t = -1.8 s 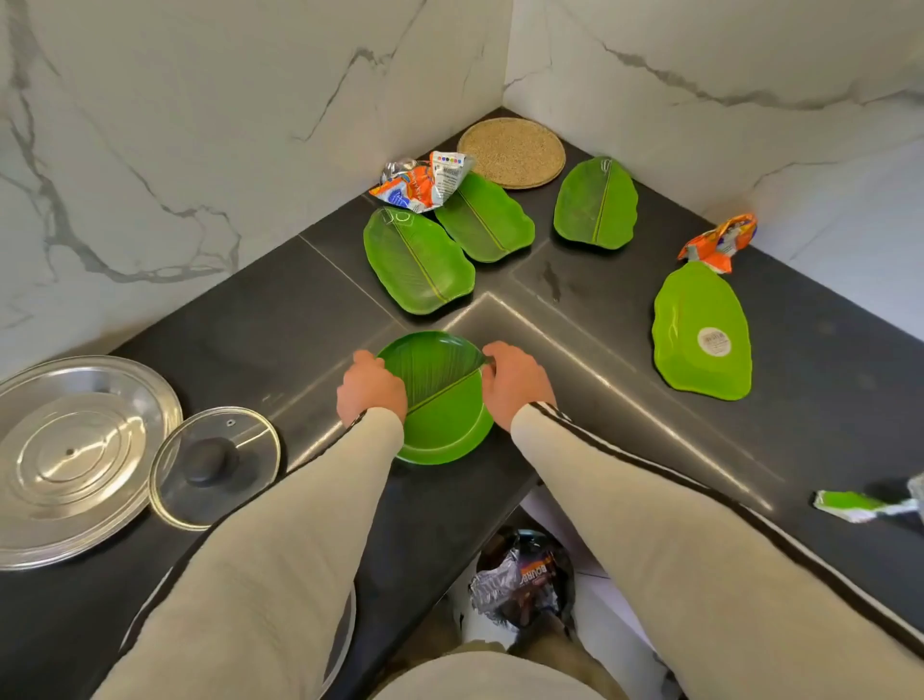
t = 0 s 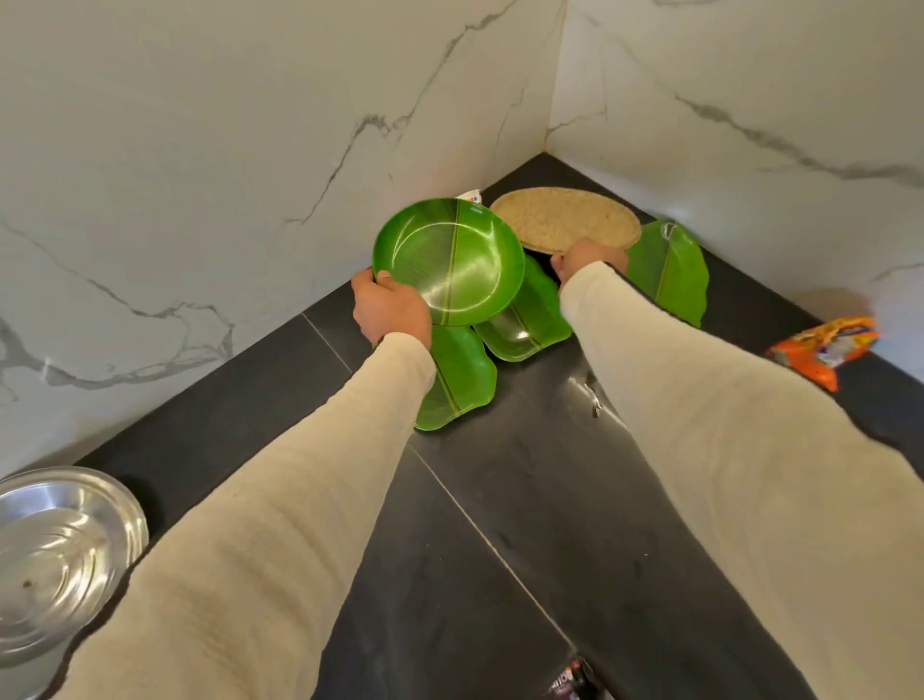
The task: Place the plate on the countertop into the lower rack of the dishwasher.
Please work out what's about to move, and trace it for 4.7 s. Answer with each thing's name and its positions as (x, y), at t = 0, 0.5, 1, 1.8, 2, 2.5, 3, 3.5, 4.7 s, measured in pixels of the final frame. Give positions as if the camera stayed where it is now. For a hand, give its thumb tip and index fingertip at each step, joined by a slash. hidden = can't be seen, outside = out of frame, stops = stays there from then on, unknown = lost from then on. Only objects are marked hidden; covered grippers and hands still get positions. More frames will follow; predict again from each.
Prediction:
round green plate: (449, 261) (549, 420) outside outside outside outside outside outside outside
round speckled beige plate: (566, 219) (734, 375) outside outside outside outside outside outside outside
left hand: (375, 279)/(380, 277) (439, 410)/(449, 398) outside outside outside outside outside outside outside
right hand: (578, 239)/(573, 252) (770, 492)/(766, 471) outside outside outside outside outside outside outside

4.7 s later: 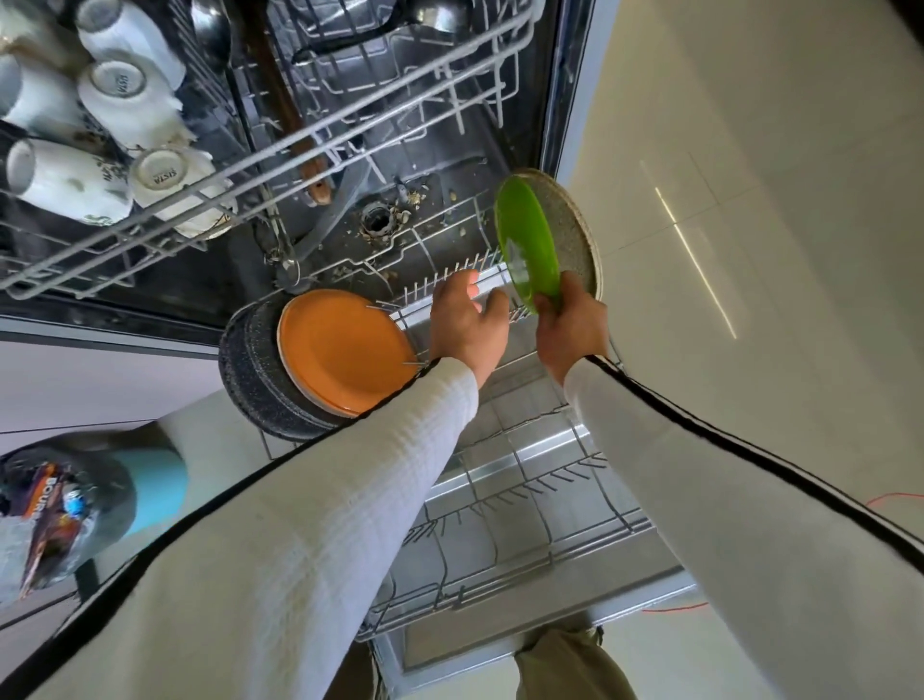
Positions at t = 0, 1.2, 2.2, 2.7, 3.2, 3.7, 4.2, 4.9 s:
round green plate: (527, 242) (513, 261) (523, 248) (499, 265) (504, 270) stops
left hand: (494, 290)/(479, 274) (512, 286)/(474, 281) (435, 345)/(435, 289) (446, 350)/(450, 297) (435, 387)/(423, 330) outside unknown
right hand: (545, 298)/(549, 298) (517, 325)/(527, 328) (539, 304)/(551, 304) (504, 326)/(520, 315) (488, 368)/(516, 318) outside/(207, 696) unknown

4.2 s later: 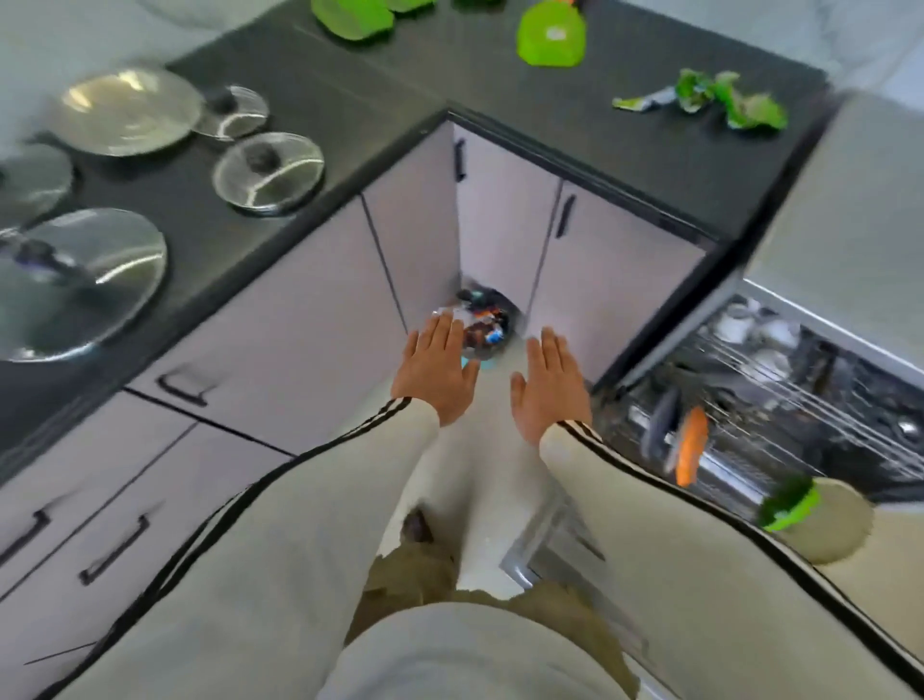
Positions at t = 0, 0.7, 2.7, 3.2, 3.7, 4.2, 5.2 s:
green leaf-shaped plate: hidden outside outside outside (510, 250) (645, 487) (832, 468)
green leaf-shaped plate with sticker: (552, 33) (552, 33) (536, 45) (563, 107) (556, 410) (651, 650) (787, 512)
left hand: (472, 356)/(454, 316) (389, 185)/(374, 156) outside (455, 29)/(457, 20) (485, 248)/(487, 265) (593, 439)/(576, 454) (723, 470)/(719, 469)
right hand: (517, 376)/(536, 339) (427, 187)/(445, 160) (559, 24)/(575, 38) (597, 97)/(605, 103) (597, 425)/(615, 442) (679, 665)/(670, 657) (796, 533)/(802, 513)

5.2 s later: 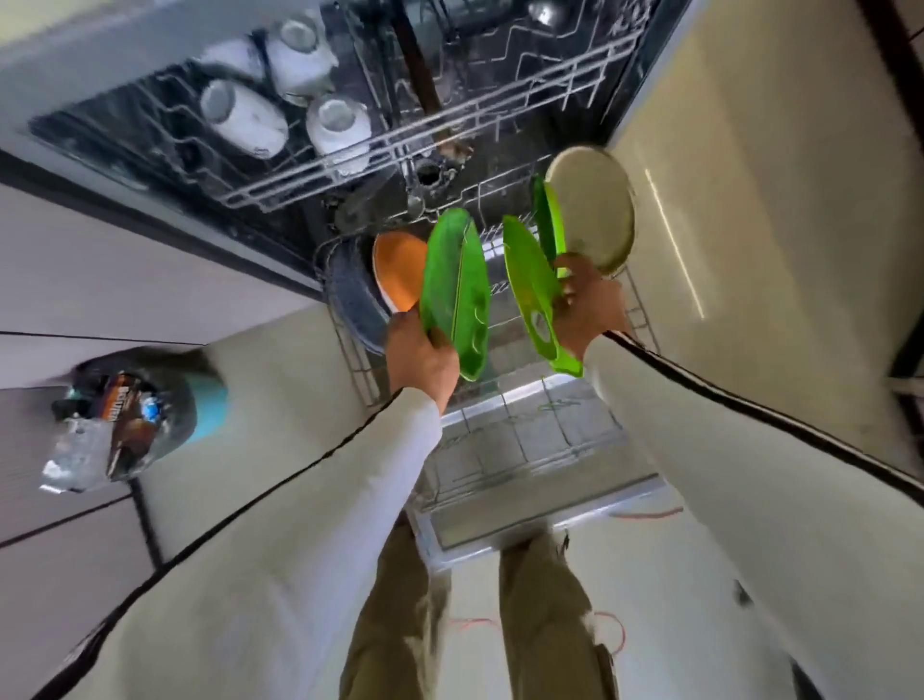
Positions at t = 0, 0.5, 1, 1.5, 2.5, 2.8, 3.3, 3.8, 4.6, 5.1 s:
green leaf-shaped plate: (456, 292) (491, 262) (488, 269) (494, 281) (458, 257) (470, 252) (475, 282) (522, 249) (515, 264) (530, 237)
green leaf-shaped plate with sticker: (537, 294) (531, 234) (535, 261) (522, 276) (534, 228) (530, 218) (539, 233) stops
left hand: (435, 335)/(436, 331) (473, 303)/(474, 298) (472, 312)/(473, 302) (498, 300)/(496, 305) (451, 304)/(438, 268) (460, 303)/(453, 263) (467, 324)/(459, 296) (501, 320)/(471, 306) (440, 340)/(435, 290) (452, 349)/(450, 301)
right hand: (566, 303)/(554, 266) (562, 239)/(543, 203) (550, 240)/(534, 212) (531, 321)/(523, 307) (555, 262)/(561, 233) (542, 273)/(544, 237) (530, 300)/(556, 289) (538, 288)/(547, 292) (539, 301)/(542, 299) (542, 299)/(552, 284)

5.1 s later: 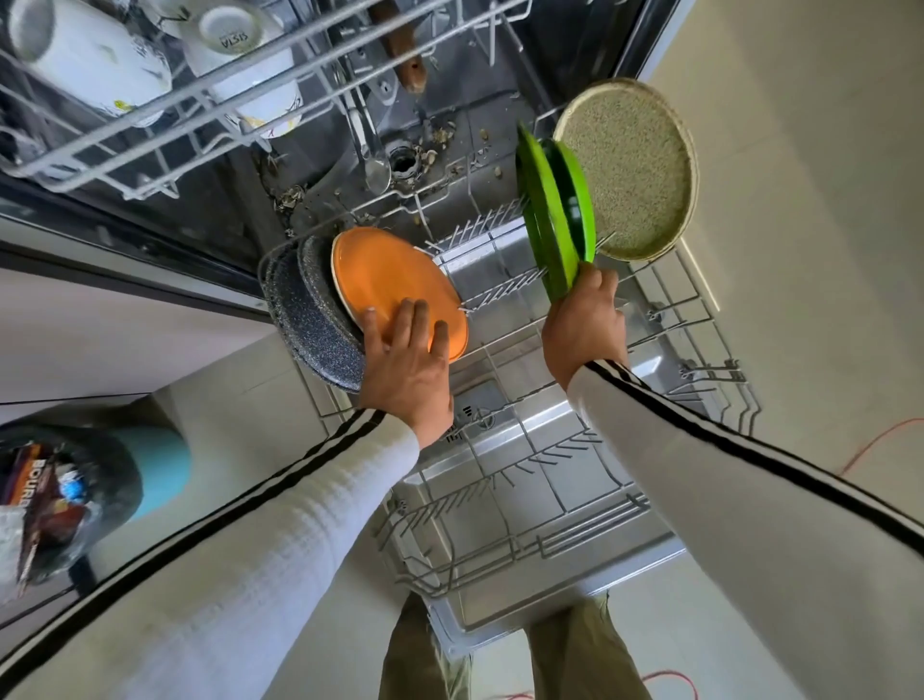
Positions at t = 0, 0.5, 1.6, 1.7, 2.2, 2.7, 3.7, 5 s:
green leaf-shaped plate: (546, 214) (532, 229) (536, 214) stops
left hand: (452, 379)/(443, 313) (465, 391)/(461, 320) unknown
right hand: (571, 299)/(583, 276) (554, 307)/(589, 263) unknown

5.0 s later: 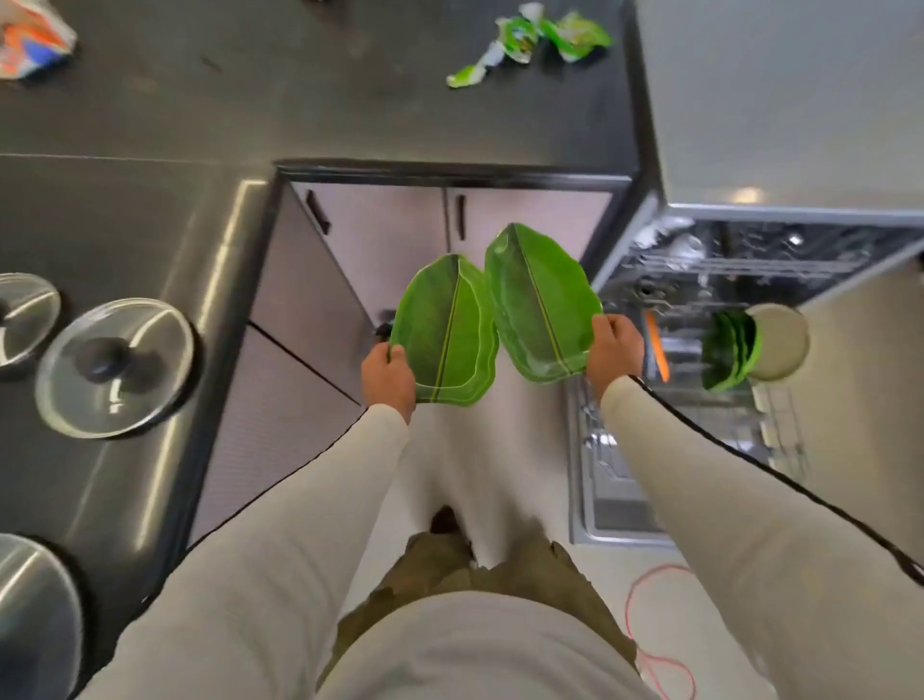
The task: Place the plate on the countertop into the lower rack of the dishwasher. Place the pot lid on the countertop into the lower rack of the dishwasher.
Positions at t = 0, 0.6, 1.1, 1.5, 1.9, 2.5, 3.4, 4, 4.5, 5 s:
green leaf-shaped plate: (541, 303) (730, 436) (784, 376) (741, 333) (730, 340) stops
green leaf-shaped plate: (446, 331) (618, 429) (710, 370) (703, 342) (713, 343) (706, 347) (729, 334) (718, 343) (720, 352) (720, 352)
left hand: (398, 350)/(404, 365) (596, 451)/(586, 449) (691, 388)/(699, 386) (701, 362)/(686, 352) (694, 366)/(692, 357) (700, 367)/(696, 358) (686, 362)/(686, 343) (683, 377)/(690, 360) (706, 381)/(703, 359) (747, 408)/(721, 371)
right hand: (596, 318)/(589, 325) (776, 458)/(779, 462) (803, 401)/(807, 406) (745, 361)/(749, 359) (733, 371)/(734, 368) (708, 397)/(712, 377) (740, 366)/(746, 360) (730, 374)/(736, 371) (731, 388)/(735, 372) (760, 408)/(753, 378)

